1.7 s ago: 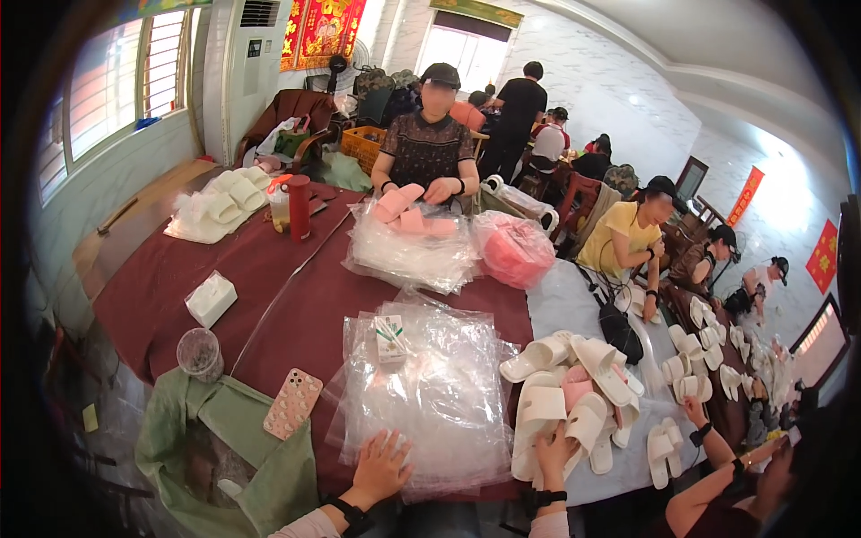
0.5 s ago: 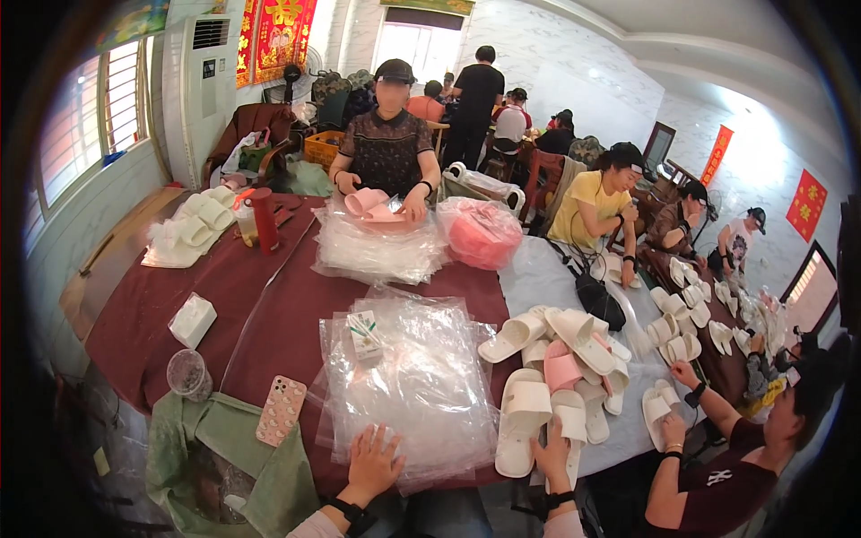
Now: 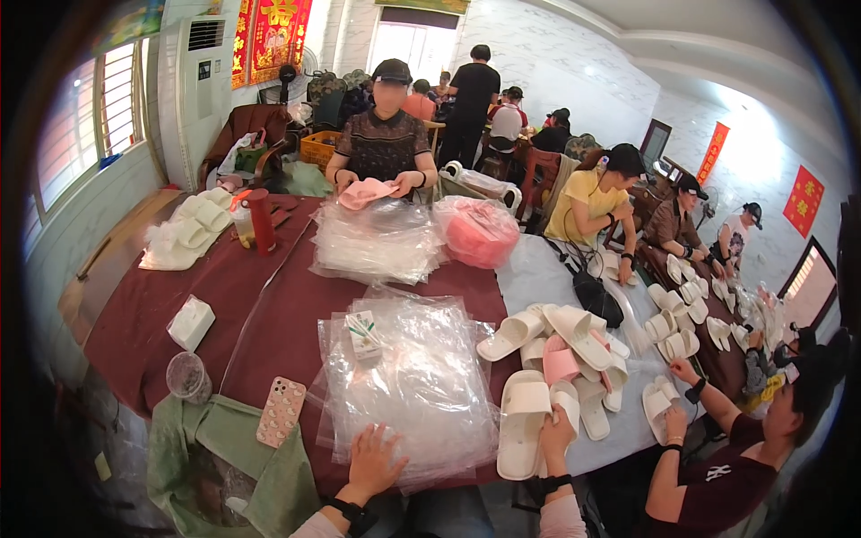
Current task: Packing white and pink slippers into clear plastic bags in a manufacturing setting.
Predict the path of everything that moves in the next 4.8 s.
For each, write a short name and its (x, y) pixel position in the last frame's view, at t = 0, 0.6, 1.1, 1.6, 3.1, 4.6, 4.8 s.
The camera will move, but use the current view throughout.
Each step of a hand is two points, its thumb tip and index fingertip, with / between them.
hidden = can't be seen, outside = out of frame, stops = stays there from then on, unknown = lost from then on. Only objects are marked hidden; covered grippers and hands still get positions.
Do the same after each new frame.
pair of white slippers: (535, 422) (482, 454) (448, 485) (453, 485) (463, 468) (461, 460) (456, 460)
clear plastic bag: (412, 393) (412, 393) (420, 387) (425, 392) (427, 393) stops
left hand: (402, 457)/(397, 435) (411, 477)/(411, 452) (407, 433)/(411, 432) (401, 412)/(410, 412) (421, 449)/(433, 435) (441, 455)/(451, 432) (446, 462)/(460, 440)
right hand: (549, 417)/(554, 406) (500, 462)/(494, 448) (468, 499)/(457, 487) (474, 496)/(461, 485) (458, 461)/(456, 443) (453, 460)/(453, 446) (453, 465)/(453, 451)

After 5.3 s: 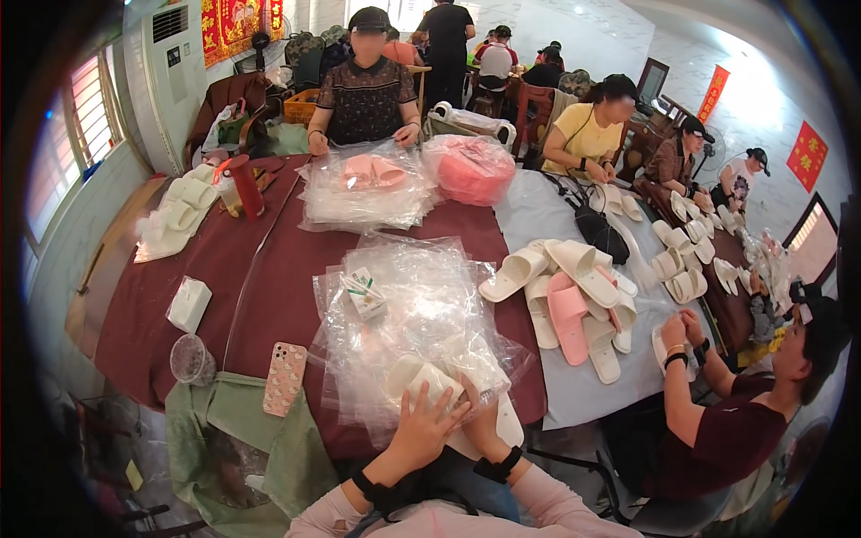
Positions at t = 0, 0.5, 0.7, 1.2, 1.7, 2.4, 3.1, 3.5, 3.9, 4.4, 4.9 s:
pair of white slippers: (455, 401) (464, 396) (458, 395) (461, 410) (473, 396) (484, 387) (483, 388) (482, 392) (495, 383) (550, 377) (474, 412)
clear plastic bag: (428, 343) (436, 341) (433, 341) (433, 339) (435, 333) (449, 320) (575, 483) (568, 498) (504, 467) (419, 341) (427, 325)
left hand: (455, 427)/(471, 405) (453, 428)/(455, 398) (440, 419)/(437, 386) (395, 376)/(376, 345) (399, 377)/(379, 344) (393, 340)/(387, 319) (387, 311)/(364, 279) (485, 508)/(518, 485) (462, 442)/(480, 445) (371, 337)/(383, 343) (403, 330)/(418, 336)
right hand: (459, 403)/(459, 379) (450, 409)/(457, 374) (453, 389)/(455, 374) (482, 365)/(478, 353) (510, 358)/(506, 346) (516, 357)/(519, 344) (480, 391)/(490, 358) (489, 394)/(497, 364) (494, 389)/(501, 359) (568, 373)/(591, 353) (480, 416)/(470, 391)

